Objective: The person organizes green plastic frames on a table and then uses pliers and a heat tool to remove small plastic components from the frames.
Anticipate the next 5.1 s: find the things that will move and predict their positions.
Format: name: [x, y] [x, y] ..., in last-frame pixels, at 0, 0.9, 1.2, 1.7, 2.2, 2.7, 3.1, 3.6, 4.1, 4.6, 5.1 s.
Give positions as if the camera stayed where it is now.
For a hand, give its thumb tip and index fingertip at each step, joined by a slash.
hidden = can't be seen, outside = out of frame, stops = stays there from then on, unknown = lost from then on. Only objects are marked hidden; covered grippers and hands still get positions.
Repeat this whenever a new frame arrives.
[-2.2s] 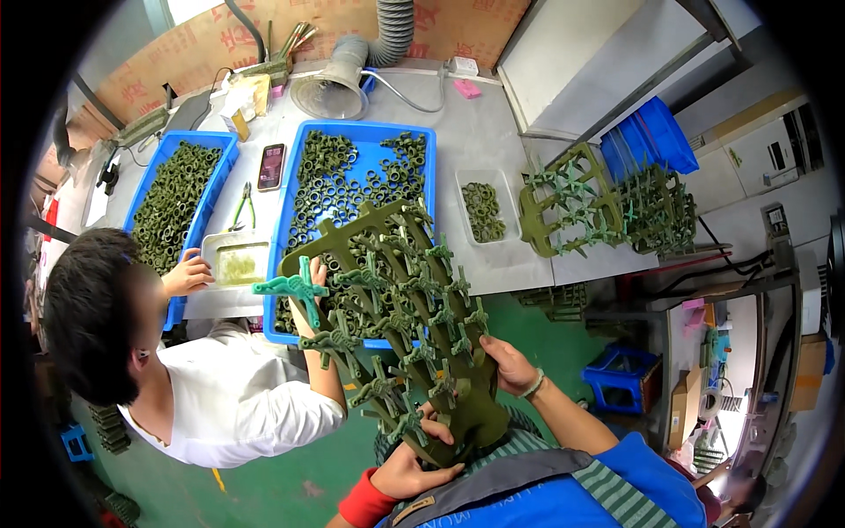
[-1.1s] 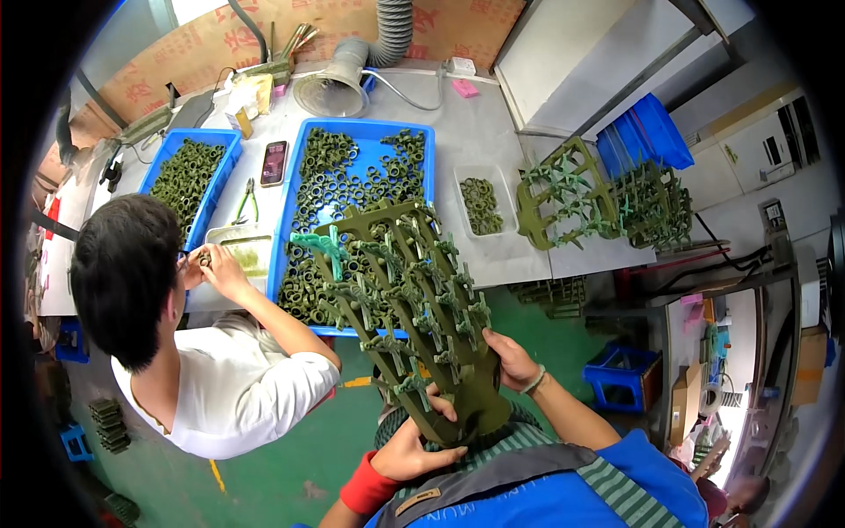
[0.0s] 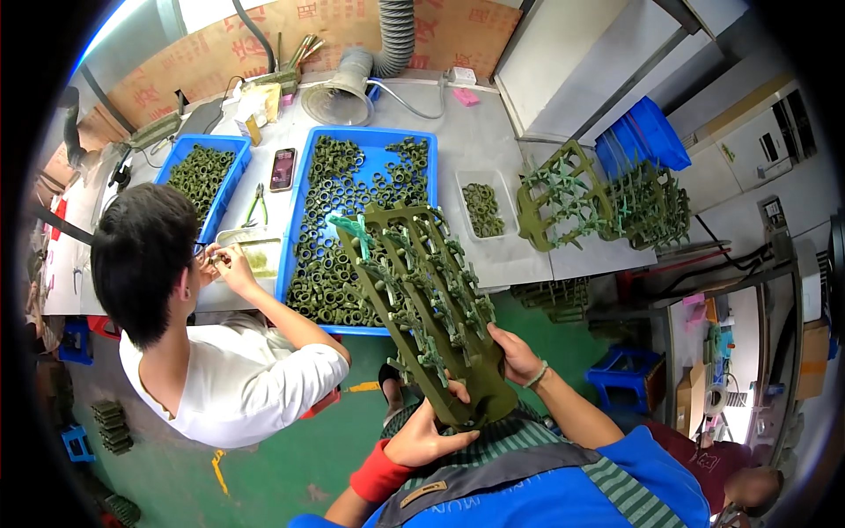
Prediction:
green plastic frame with a bright teal corner piece: [425, 310] [435, 304] [443, 305] [441, 305] [419, 303] [526, 297] [638, 373] [655, 336] [633, 276] [597, 182] [571, 155]
left hand: [478, 441]/[464, 403] [483, 434]/[474, 393] [482, 435]/[478, 396] [481, 440]/[477, 396] [421, 446]/[416, 404] [429, 439]/[443, 406] [551, 380]/[570, 358] [513, 377]/[520, 369] [510, 365]/[515, 355] [507, 373]/[510, 365] [510, 378]/[509, 371]
right hand: [491, 324]/[473, 337] [488, 327]/[464, 334] [489, 329]/[465, 335] [489, 334]/[465, 339] [490, 344]/[469, 347] [532, 410]/[517, 393] [591, 443]/[592, 426] [617, 384]/[620, 374] [608, 324]/[612, 317] [581, 223]/[584, 222] [558, 194]/[560, 196]

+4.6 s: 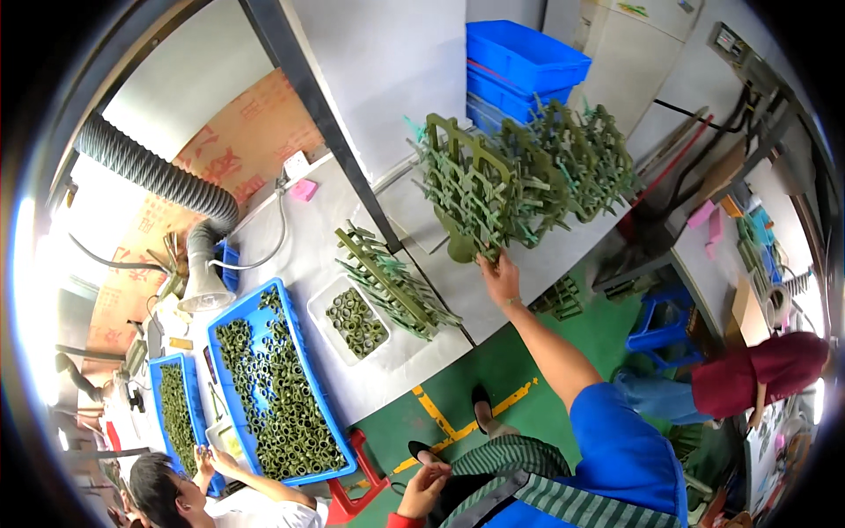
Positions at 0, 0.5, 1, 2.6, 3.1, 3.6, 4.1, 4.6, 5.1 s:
green plastic frame with a bright teal corner piece: [473, 187] [437, 168] [413, 165] [410, 160] [406, 162] [413, 165] stops
left hand: [444, 478]/[445, 469] [453, 478]/[453, 470] [459, 478]/[458, 471] [458, 456]/[458, 447] [447, 459]/[447, 450] [459, 455]/[459, 446] [461, 455]/[460, 446] [455, 461]/[455, 452] [452, 458]/[453, 449]
right hand: [478, 257]/[487, 248] [447, 226]/[455, 222] [431, 221]/[439, 208] [412, 142]/[420, 138] [406, 140]/[404, 139] [423, 141]/[425, 131] [427, 138]/[428, 128] [429, 120]/[436, 114] [539, 162]/[552, 158]

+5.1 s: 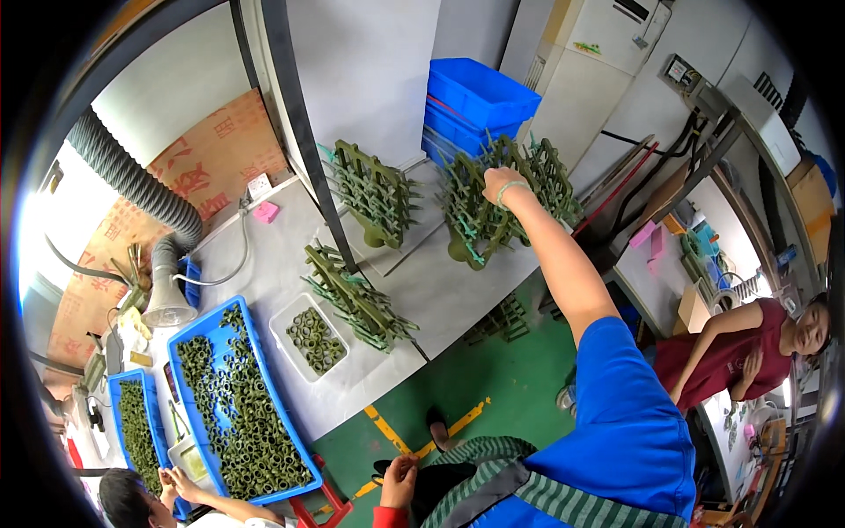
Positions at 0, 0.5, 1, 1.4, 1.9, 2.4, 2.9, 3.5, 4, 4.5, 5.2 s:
green plastic frame with dense rows of parts: [478, 211] [482, 236] [503, 273] [534, 410] [529, 486] [526, 365] [485, 271] [463, 259] [475, 267] [476, 260] [470, 261]
left hand: [415, 469]/[415, 460] [410, 467]/[411, 459] [421, 459]/[422, 449] [436, 462]/[442, 445] [517, 485]/[531, 472] [418, 512]/[425, 504] [354, 488]/[356, 481] [372, 476]/[371, 467] [388, 474]/[385, 463] stops
right hand: [485, 192]/[496, 188] [501, 223]/[506, 223] [535, 275]/[537, 271] [572, 414]/[582, 408] [555, 481]/[556, 472] [552, 363]/[561, 359] [506, 260]/[510, 258] [472, 242]/[483, 228] [467, 247]/[470, 234] [492, 249]/[495, 250] [485, 249]/[484, 251]

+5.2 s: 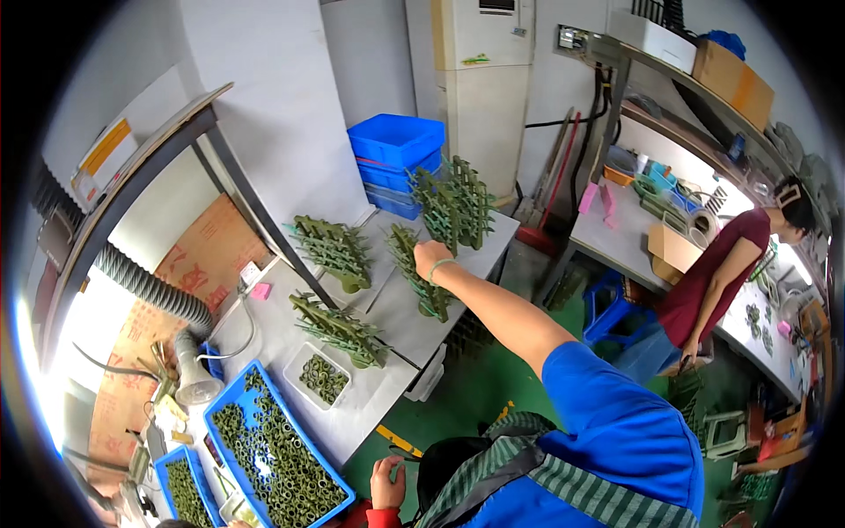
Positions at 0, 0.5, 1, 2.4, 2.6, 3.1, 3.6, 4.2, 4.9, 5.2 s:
green plastic frame with dense rows of parts: [420, 273] [424, 275] [452, 286] [407, 490] [411, 487] [413, 477] [423, 467] [549, 487] [720, 461] [751, 444]
green plastic frame with star-shaped parts: [339, 330] [339, 330] [339, 330] [337, 334] [344, 333] [381, 321] [405, 318] [611, 442] outside outside
left hand: [402, 468]/[400, 460] [399, 466]/[399, 457] [445, 397]/[446, 386] [410, 499]/[403, 492] [405, 501]/[398, 494] [403, 491]/[398, 484] [412, 482]/[408, 474] [514, 493]/[526, 478] [721, 447]/[724, 440] [750, 434]/[752, 429]
right hand: [426, 259]/[427, 262] [418, 260]/[418, 260] [475, 286]/[473, 272] [335, 305]/[339, 300] [346, 301]/[349, 299] [392, 292]/[391, 284] [421, 297]/[424, 298] [621, 453]/[625, 441] outside unknown

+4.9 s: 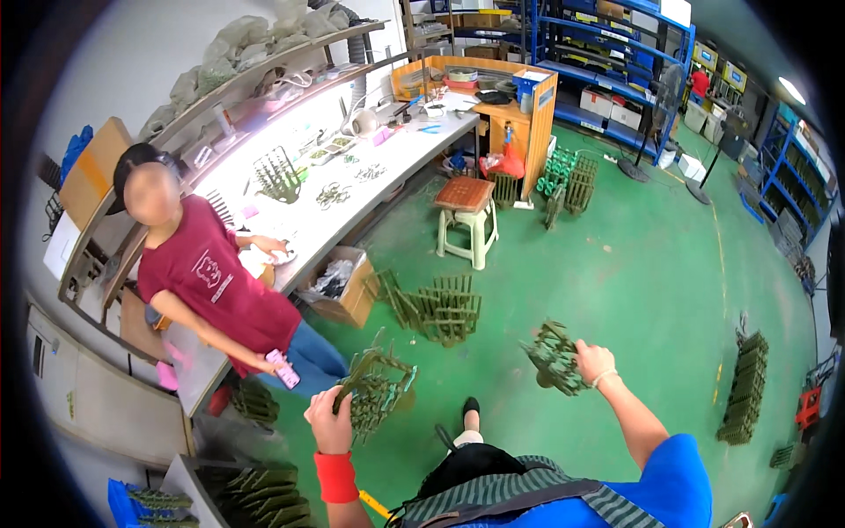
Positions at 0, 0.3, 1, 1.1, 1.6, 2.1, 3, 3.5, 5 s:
green plastic frame with dense rows of parts: [375, 392] [414, 295] [411, 223] [406, 219] [393, 205] [391, 213] [362, 209] [338, 206] [324, 186]
green plastic frame with star-shaped parts: [556, 359] [603, 304] [519, 137] [497, 124] [421, 109] [393, 115] [375, 109] [375, 109] [399, 107]
left hand: [346, 399]/[338, 392] [394, 288]/[389, 282] [403, 196]/[395, 198] [399, 194]/[390, 194] [394, 178]/[388, 177] [390, 176]/[384, 177] [357, 177]/[349, 174] [326, 175]/[320, 172] [337, 155]/[325, 143]
right hand: [576, 357]/[582, 350] [626, 307]/[632, 302] [538, 138]/[538, 133] [512, 121]/[512, 117] [427, 103]/[428, 99] [391, 108]/[391, 106] [353, 214]/[335, 199] [340, 190]/[331, 180] [432, 133]/[433, 134]

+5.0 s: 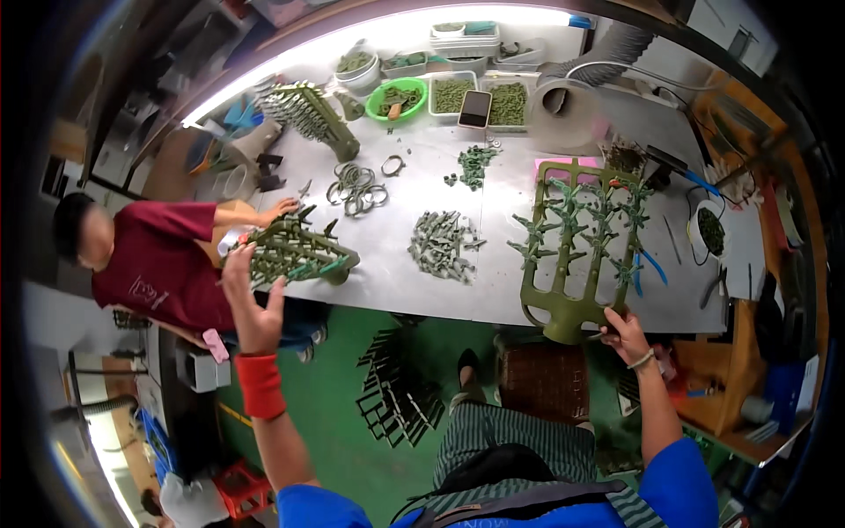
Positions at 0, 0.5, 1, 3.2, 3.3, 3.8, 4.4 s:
green plastic frame with dense rows of parts: [297, 251] [282, 262] stops
green plastic frame with star-shaped parts: [578, 248] [561, 258] [558, 229] [567, 239] [567, 239] [567, 239] [560, 238]
blue-handled cutting pliers: [646, 268] [646, 268] [646, 268] [646, 268] [632, 256] [641, 240] [624, 223]
left hand: [274, 281]/[249, 247] [430, 322]/[427, 300] [554, 371]/[553, 356] [567, 440]/[584, 390] [550, 465]/[560, 423] [565, 312]/[587, 258] [590, 219]/[596, 211]
right hand: [608, 311]/[606, 311] [606, 303]/[604, 303] [613, 288]/[605, 288] [626, 282]/[647, 256] [628, 279]/[644, 260] [641, 261]/[647, 236] [626, 244]/[619, 210]

